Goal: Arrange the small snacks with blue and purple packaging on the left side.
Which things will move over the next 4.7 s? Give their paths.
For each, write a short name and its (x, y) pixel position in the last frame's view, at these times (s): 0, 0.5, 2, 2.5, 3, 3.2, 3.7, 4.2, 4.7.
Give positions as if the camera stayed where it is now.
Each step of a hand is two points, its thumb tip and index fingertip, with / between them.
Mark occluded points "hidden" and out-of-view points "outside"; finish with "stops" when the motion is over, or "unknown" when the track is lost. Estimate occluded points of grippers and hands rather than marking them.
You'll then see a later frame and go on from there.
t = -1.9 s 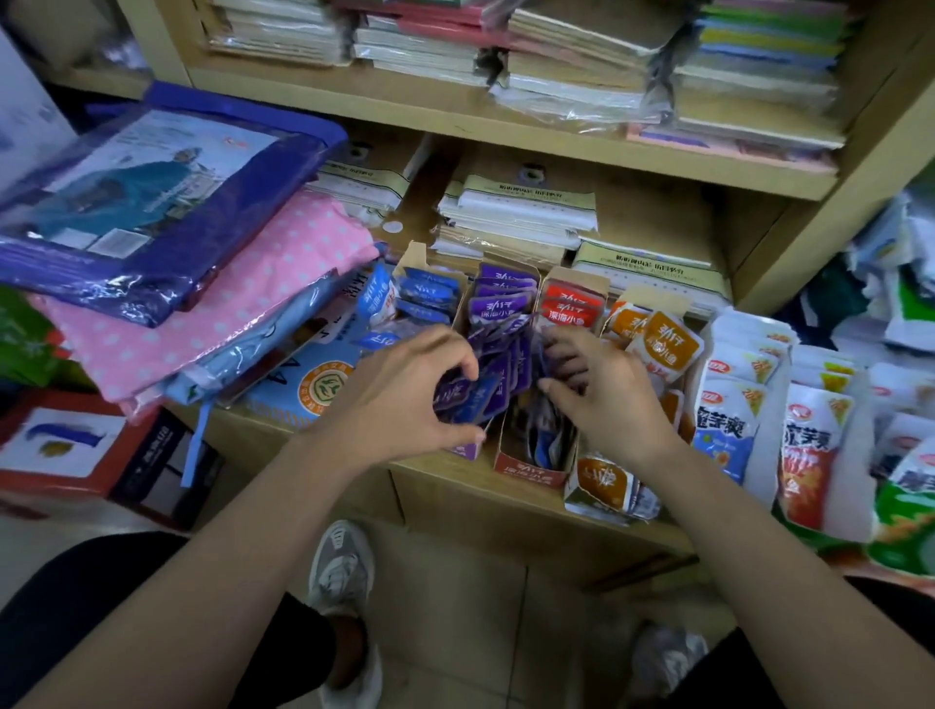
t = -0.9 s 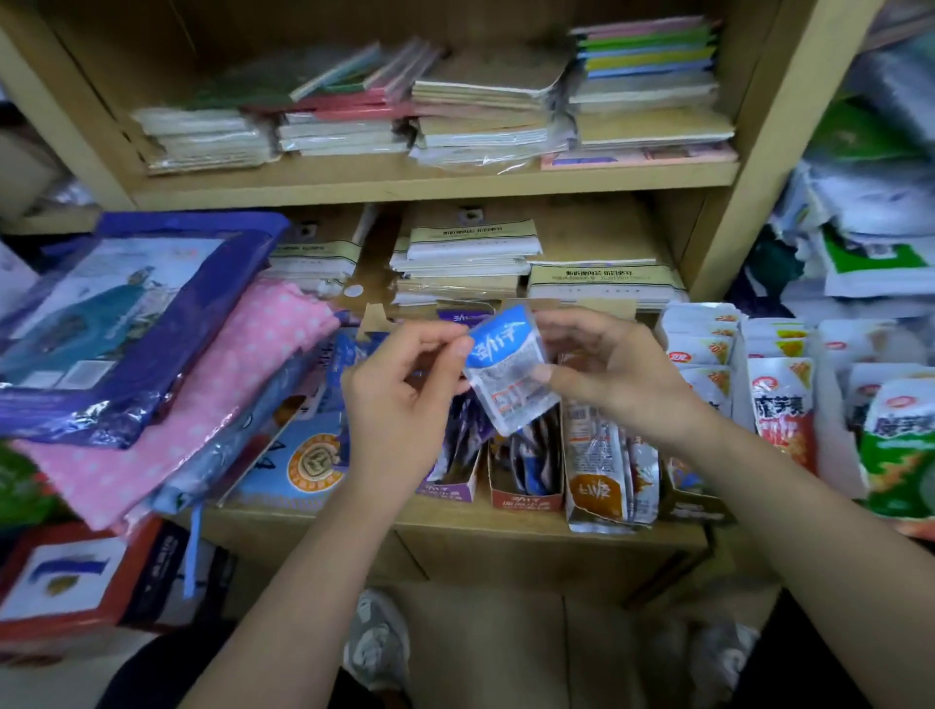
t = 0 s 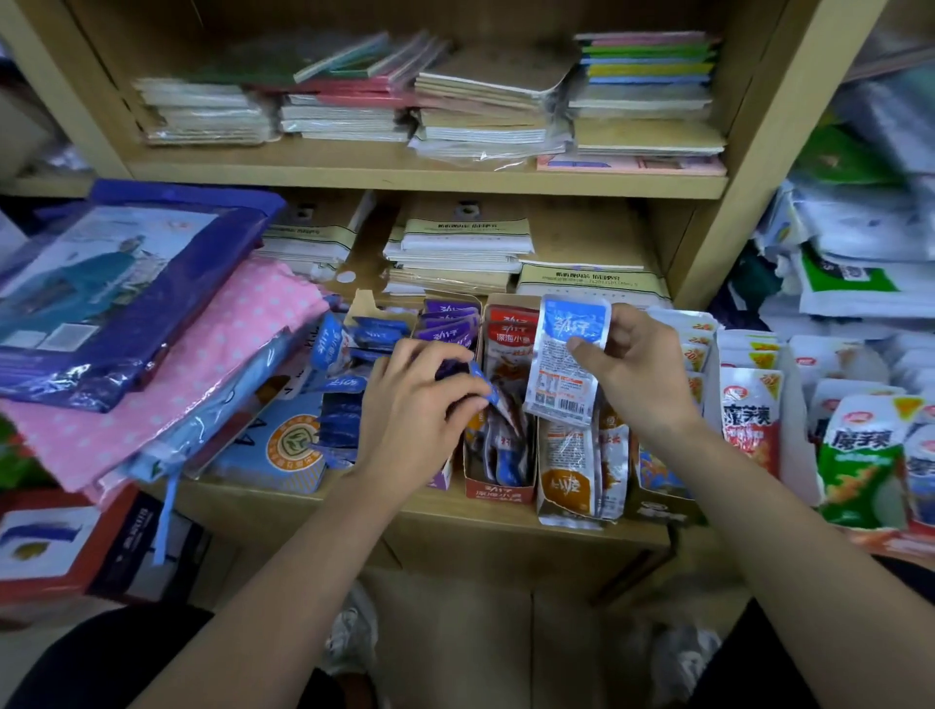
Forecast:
bunch of blue snack packets: (567, 361) (537, 392) (533, 380) (475, 387) (433, 379) (367, 340) (337, 349) (324, 333) (354, 333)
orange and white snack packet: hidden hidden hidden hidden (435, 427) (473, 408) (473, 375) (489, 368) (485, 369)
left hand: (481, 396)/(482, 385) (503, 351)/(495, 324) (364, 337)/(375, 344) (406, 322)/(428, 341) (396, 359)/(398, 359) (325, 331)/(322, 339) (298, 334)/(269, 339) (291, 349)/(274, 329) (333, 368)/(322, 333)
right hand: (572, 335)/(577, 319) (533, 384)/(532, 359) (541, 363)/(543, 363) (483, 369)/(480, 362) (498, 410)/(487, 352) (507, 378)/(506, 362) (516, 353)/(516, 345) (526, 346)/(528, 338) (526, 344)/(527, 336)

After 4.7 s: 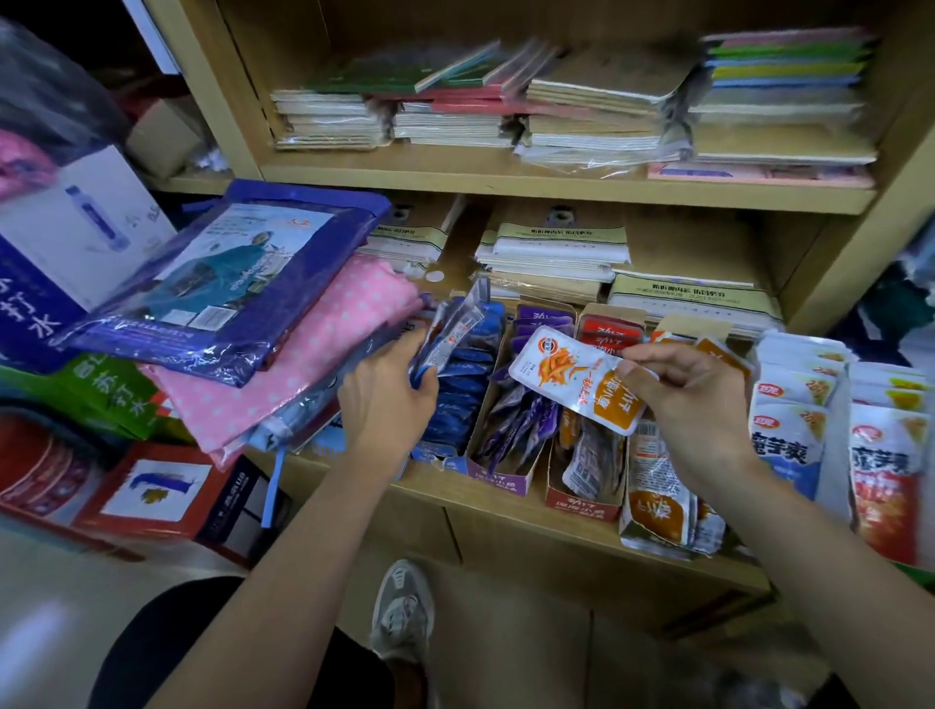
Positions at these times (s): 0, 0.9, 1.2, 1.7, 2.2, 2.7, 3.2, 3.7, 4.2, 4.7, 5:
bunch of blue snack packets: (450, 333) (454, 347) (463, 349) (451, 361) stops
orange and white snack packet: (580, 380) (613, 343) (677, 340) (675, 404) (662, 427) hidden hidden hidden hidden hidden hidden
orange and silver snack packet: hidden (592, 448) (592, 448) (592, 448) (592, 448) (593, 433) (670, 377) (724, 447) (730, 455) hidden hidden
orange and white snack packet: hidden hidden hidden hidden (603, 439) (603, 439) (603, 439) (623, 448) (692, 397) (753, 414) (726, 422)
left hand: (429, 365)/(422, 331) (470, 384)/(456, 379) (457, 391)/(455, 368) (586, 475)/(591, 387) (549, 397)/(563, 356) (539, 408)/(547, 388) (557, 441)/(548, 430) (561, 441)/(559, 435) (572, 376)/(569, 378) (644, 473)/(624, 430) (611, 437)/(599, 440)
right hand: (626, 359)/(628, 351) (661, 342)/(672, 317) (715, 335)/(709, 319) (686, 431)/(699, 367) (623, 445)/(636, 391) (610, 440)/(593, 408) (701, 377)/(723, 412) (708, 451)/(710, 414) (695, 457)/(714, 381) (761, 418)/(767, 381) (715, 439)/(726, 378)

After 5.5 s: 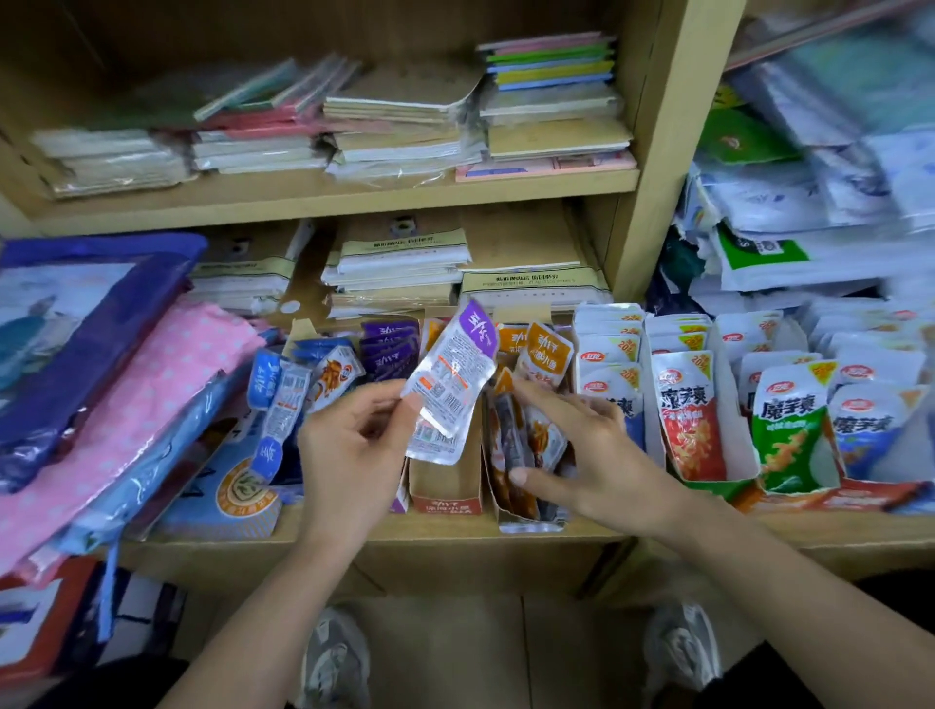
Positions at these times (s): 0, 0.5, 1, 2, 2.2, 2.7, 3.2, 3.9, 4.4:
purple and silver snack packet: (457, 363) (567, 356) (627, 332) (636, 328) (632, 334) (571, 337) (441, 344) (433, 446) (423, 448)
silver-backed orange snack packet: (438, 428) (506, 433) (533, 391) (538, 430) hidden hidden hidden hidden hidden
purple and silver snack packet: hidden hidden (392, 446) (392, 446) (392, 446) (379, 442) (367, 439) (366, 462) (371, 468)
left hand: (411, 399)/(416, 386) (491, 417)/(487, 391) (524, 390)/(527, 364) (562, 421)/(541, 381) (572, 471)/(563, 409) (477, 434)/(474, 408) (336, 431)/(326, 445) (345, 472)/(343, 465) (355, 486)/(355, 476)
right hand: (510, 472)/(516, 371) (594, 363)/(611, 341) (643, 335)/(663, 322) (653, 330)/(676, 316) (646, 337)/(666, 321) (593, 339)/(601, 331) (451, 353)/(445, 338) (435, 432)/(406, 446) (421, 440)/(399, 418)

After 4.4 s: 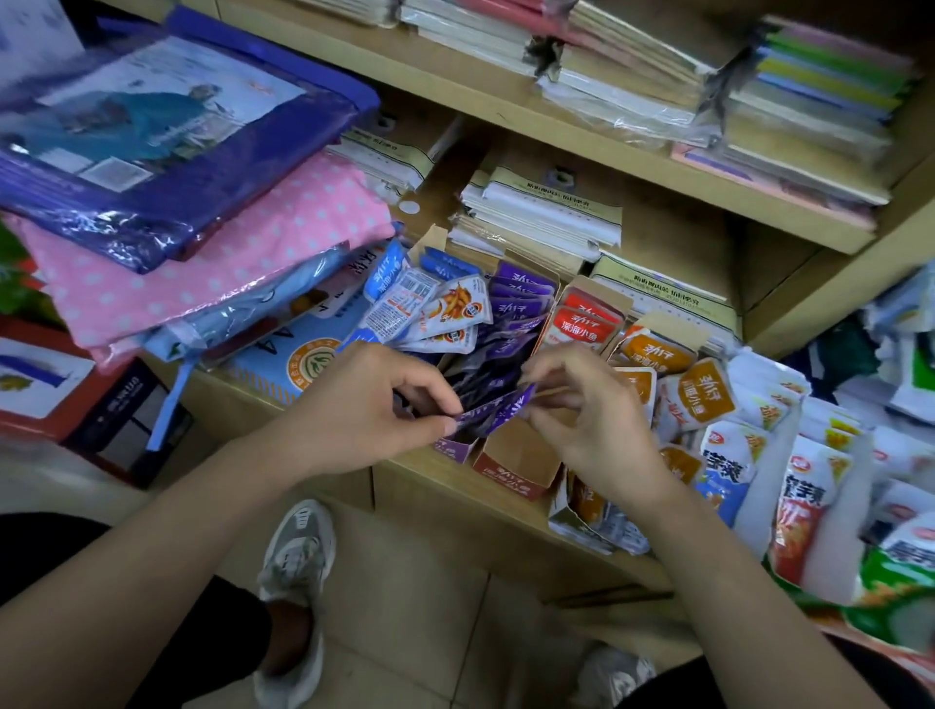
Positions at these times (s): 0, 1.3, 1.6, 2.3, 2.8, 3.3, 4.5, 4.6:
bunch of blue snack packets: (413, 307) (413, 307) (413, 307) (413, 307) (413, 307) (413, 307) (405, 252) (399, 242)
purple and silver snack packet: (501, 411) (487, 434) (456, 420) stops
blue and white snack packet: hidden hidden (491, 329) (415, 295) (407, 311) (410, 300) hidden hidden
left hand: (455, 424)/(461, 416) (449, 378)/(449, 375) (450, 316)/(442, 317) (399, 354)/(400, 318) (365, 384)/(364, 385) (376, 381)/(362, 384) (396, 287)/(396, 263) (386, 273)/(390, 255)
right hand: (527, 408)/(520, 377) (505, 445)/(495, 412) (499, 437)/(496, 395) (473, 393)/(482, 342) (463, 420)/(454, 410) stops

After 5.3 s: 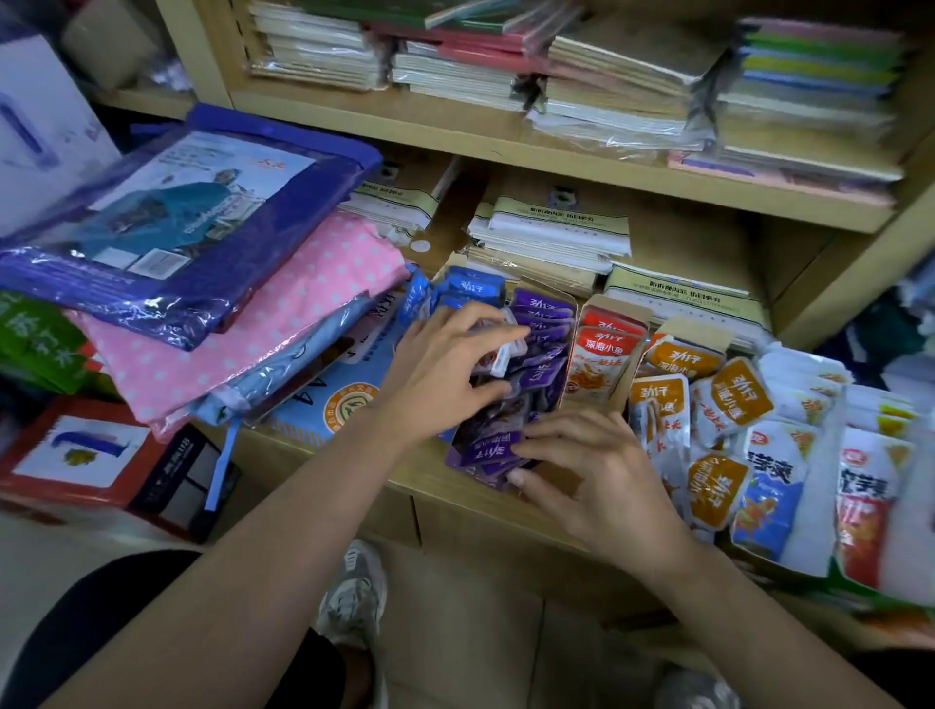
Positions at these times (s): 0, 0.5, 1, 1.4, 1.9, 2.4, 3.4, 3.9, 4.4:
bunch of blue snack packets: (494, 348) (492, 345) (477, 351) (440, 310) (405, 314) (384, 285) (479, 334) (460, 351) (460, 351)
left hand: (510, 387)/(522, 326) (505, 345)/(506, 318) (492, 372)/(512, 337) (470, 321)/(466, 287) (414, 294)/(414, 288) (358, 242)/(358, 237) (491, 352)/(485, 293) (511, 420)/(539, 365) (548, 431)/(583, 366)
right hand: (515, 469)/(516, 445) (526, 484)/(521, 448) (524, 406)/(534, 330) (521, 416)/(523, 389) (501, 390)/(507, 375) (463, 349)/(461, 331) (556, 396)/(545, 380) (659, 398)/(651, 367) (680, 482)/(686, 387)

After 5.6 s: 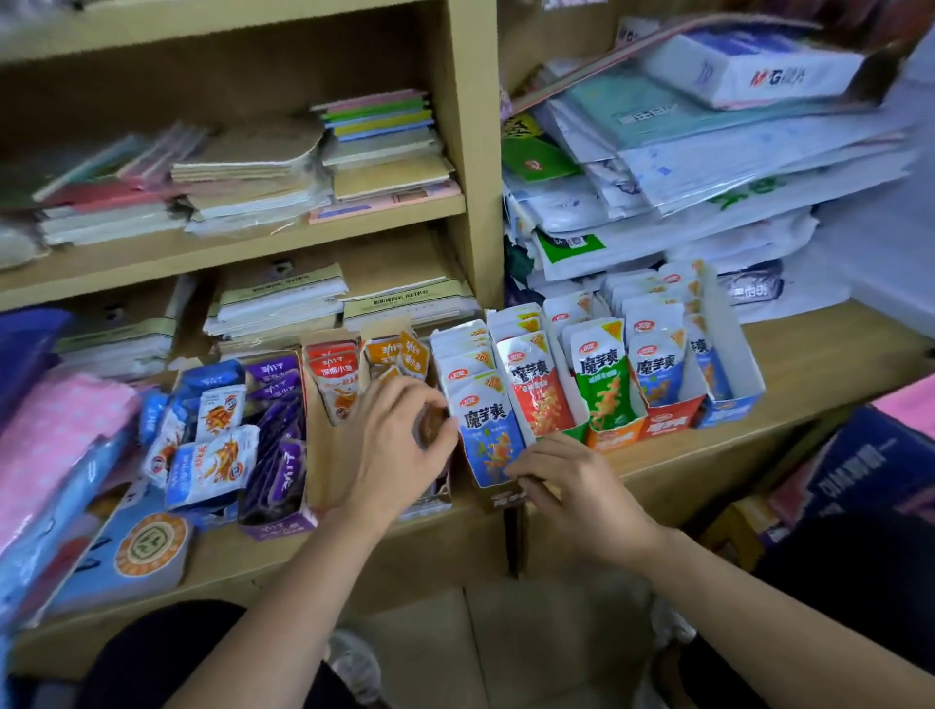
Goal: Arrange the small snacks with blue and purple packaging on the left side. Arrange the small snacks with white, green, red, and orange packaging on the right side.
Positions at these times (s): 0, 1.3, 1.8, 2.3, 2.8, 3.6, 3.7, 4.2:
blue and white konjac snack packet: (657, 365) (657, 365) (657, 365) (657, 365) (674, 352) (749, 372) (754, 364) (766, 378)
red and white konjac snack packet: hidden hidden hidden hidden hidden (681, 358) (686, 354) (695, 387)
left hand: (452, 414)/(441, 403) (513, 402)/(485, 377) (547, 482)/(496, 374) (562, 382)/(535, 337) (583, 352)/(586, 343) (658, 336)/(665, 333) (658, 322)/(666, 322) (687, 393)/(706, 388)
right hand: (521, 477)/(509, 470) (585, 438)/(579, 413) (612, 405)/(621, 360) (626, 391)/(630, 385) (667, 362)/(659, 339) (723, 377)/(731, 378) (733, 361)/(740, 361) (725, 388)/(721, 380)

